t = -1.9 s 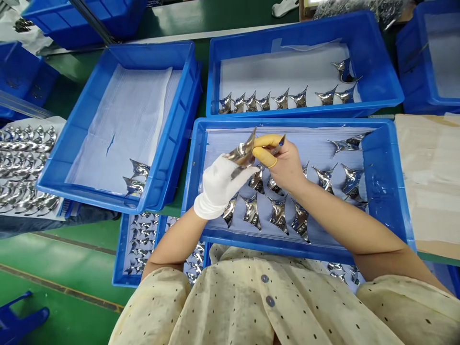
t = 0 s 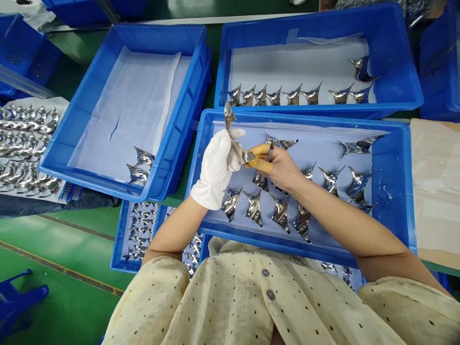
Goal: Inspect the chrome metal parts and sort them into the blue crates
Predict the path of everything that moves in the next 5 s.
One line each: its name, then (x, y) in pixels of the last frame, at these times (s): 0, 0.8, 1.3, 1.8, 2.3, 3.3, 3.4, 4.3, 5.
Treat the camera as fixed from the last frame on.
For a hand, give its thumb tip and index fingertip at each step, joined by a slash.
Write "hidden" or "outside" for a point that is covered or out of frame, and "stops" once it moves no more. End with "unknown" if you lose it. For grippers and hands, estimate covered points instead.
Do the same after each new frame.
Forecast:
chrome metal part: (234, 137) (152, 136) stops
chrome metal part: (279, 143) (275, 141) (274, 141) (259, 143) (250, 144) (253, 150) (254, 149) (237, 150) (249, 141)
slim marking pen: (271, 149) (153, 122) (210, 133) (280, 146) (289, 147) (292, 142) (293, 142) (276, 158) (265, 174)
right hand: (246, 161)/(246, 157) (162, 130)/(158, 126) (270, 145)/(267, 134) (260, 149)/(254, 148) (262, 157)/(261, 144) (259, 146)/(261, 144) (260, 146)/(263, 144) (251, 167)/(251, 163) (252, 156)/(259, 156)

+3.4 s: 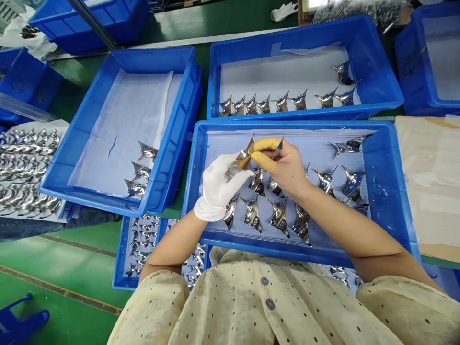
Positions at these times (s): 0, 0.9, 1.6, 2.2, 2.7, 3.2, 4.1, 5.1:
chrome metal part: (244, 157) (228, 159) (240, 149) (140, 128) (155, 133) stops
chrome metal part: (257, 182) (257, 182) (257, 182) (257, 182) (257, 182) (245, 168) (243, 161) (236, 158)
slim marking pen: (279, 149) (264, 164) (258, 180) (156, 111) (171, 108) (261, 155) (278, 150) (274, 161)
left hand: (249, 172)/(241, 161) (218, 143)/(226, 155) (225, 144)/(234, 151) (224, 141)/(224, 146) (195, 135)/(197, 135) (236, 148)/(234, 148) (254, 177)/(239, 169) (234, 155)/(235, 155)
right hand: (248, 154)/(252, 152) (241, 175)/(242, 170) (244, 163)/(250, 162) (152, 125)/(151, 122) (163, 119)/(181, 124) (241, 161)/(244, 159) (247, 155)/(247, 152) (240, 175)/(239, 150)

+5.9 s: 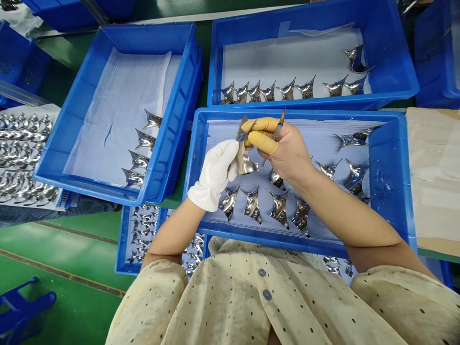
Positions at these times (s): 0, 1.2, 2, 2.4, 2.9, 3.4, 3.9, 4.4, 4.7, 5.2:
chrome metal part: (244, 151) (333, 41) (331, 61) stops
chrome metal part: (356, 138) (356, 138) (348, 136) (268, 159) (239, 141) (242, 148) (236, 142) (235, 144) (241, 145) (249, 145)
slim marking pen: (277, 131) (359, 46) (372, 135) (290, 145) (273, 135) (269, 137) (280, 133) (265, 147) (276, 151) (293, 114)
left hand: (238, 140)/(240, 158) (233, 133)/(236, 131) (238, 136)/(240, 134) (266, 165)/(264, 156) (256, 159)/(240, 158) (259, 168)/(245, 163) (239, 151)/(238, 147) (229, 149)/(238, 140) (239, 148)/(246, 151) (227, 139)/(246, 157)
right hand: (243, 133)/(246, 131) (352, 46)/(361, 56) (321, 136)/(350, 138) (268, 152)/(264, 148) (244, 136)/(247, 138) (242, 139)/(243, 147) (247, 144)/(249, 141) (256, 160)/(242, 135) (249, 160)/(245, 144) (267, 107)/(256, 123)

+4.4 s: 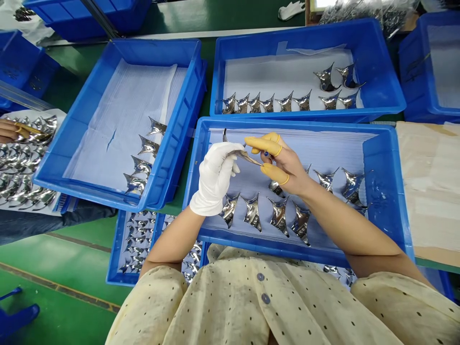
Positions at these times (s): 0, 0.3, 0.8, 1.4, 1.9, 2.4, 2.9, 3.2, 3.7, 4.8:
chrome metal part: (239, 153) (244, 154) (252, 155) (239, 142) (182, 109) (167, 101) (164, 112) stops
chrome metal part: (277, 182) (277, 182) (277, 182) (277, 182) (277, 182) (277, 182) (277, 182) (277, 182) (256, 167) (245, 157)
slim marking pen: (267, 156) (277, 161) (293, 127) (277, 151) (231, 120) (189, 101) (154, 85) (245, 154) (280, 158) (283, 149)
left hand: (232, 158)/(241, 149) (242, 157)/(248, 159) (230, 149)/(247, 165) (231, 144)/(244, 154) (213, 136)/(225, 132) (207, 134)/(216, 130) (194, 130)/(205, 131) (187, 131)/(196, 129) (256, 156)/(255, 156) (257, 173)/(243, 165)
right hand: (258, 169)/(245, 145) (251, 169)/(247, 153) (269, 120)/(257, 134) (258, 150)/(255, 146) (205, 132)/(216, 130) (169, 103)/(169, 93) (158, 96)/(170, 97) (241, 160)/(249, 155) (258, 162)/(258, 160) (251, 152)/(249, 149)

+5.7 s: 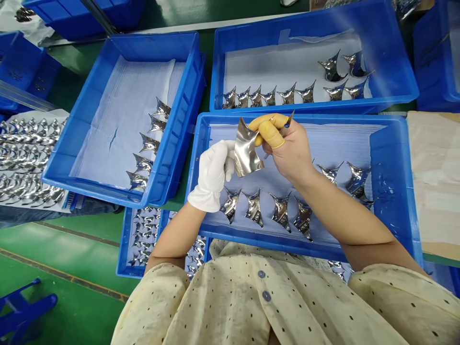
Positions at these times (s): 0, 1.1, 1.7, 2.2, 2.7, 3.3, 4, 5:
chrome metal part: (247, 149) (296, 45) (311, 70) stops
chrome metal part: (309, 182) (309, 182) (309, 182) (293, 173) (239, 140) (241, 147) (245, 147) (236, 147)
slim marking pen: (287, 125) (325, 65) (315, 116) (307, 156) (287, 134) (281, 138) (280, 151) (262, 144)
left hand: (225, 140)/(241, 151) (224, 134)/(232, 133) (220, 134)/(227, 134) (251, 147)/(253, 147) (240, 150)/(227, 153) (249, 163)/(238, 166) (234, 151)/(234, 149) (231, 142)/(237, 149)
right hand: (257, 120)/(247, 131) (305, 72)/(309, 81) unknown

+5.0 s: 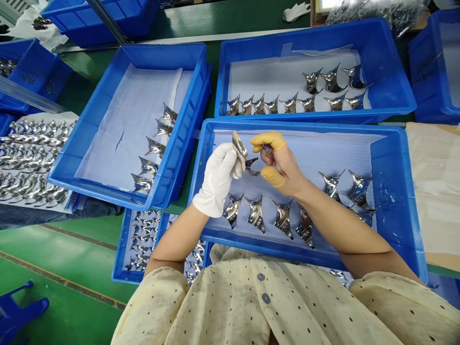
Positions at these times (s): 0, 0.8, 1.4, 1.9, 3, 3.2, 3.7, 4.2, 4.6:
chrome metal part: (241, 153) (245, 157) (246, 158) (245, 157) (259, 149) (254, 148) (252, 154) (225, 128) (302, 73)
slim marking pen: (267, 151) hidden hidden hidden (284, 143) (296, 132) (278, 137) (269, 151) (310, 76)
left hand: (237, 148)/(242, 155) (238, 149)/(243, 153) (238, 150)/(243, 153) (239, 152)/(244, 154) (224, 147)/(246, 159) (244, 153)/(249, 160) (247, 148)/(246, 166) (220, 137)/(229, 136) (224, 136)/(233, 135)
right hand: (256, 176)/(245, 148) (256, 170)/(234, 141) (257, 168)/(235, 142) (256, 173)/(233, 144) (280, 124)/(258, 127) (266, 133)/(255, 131) (245, 141)/(242, 138) (249, 149)/(245, 147) (306, 86)/(304, 86)

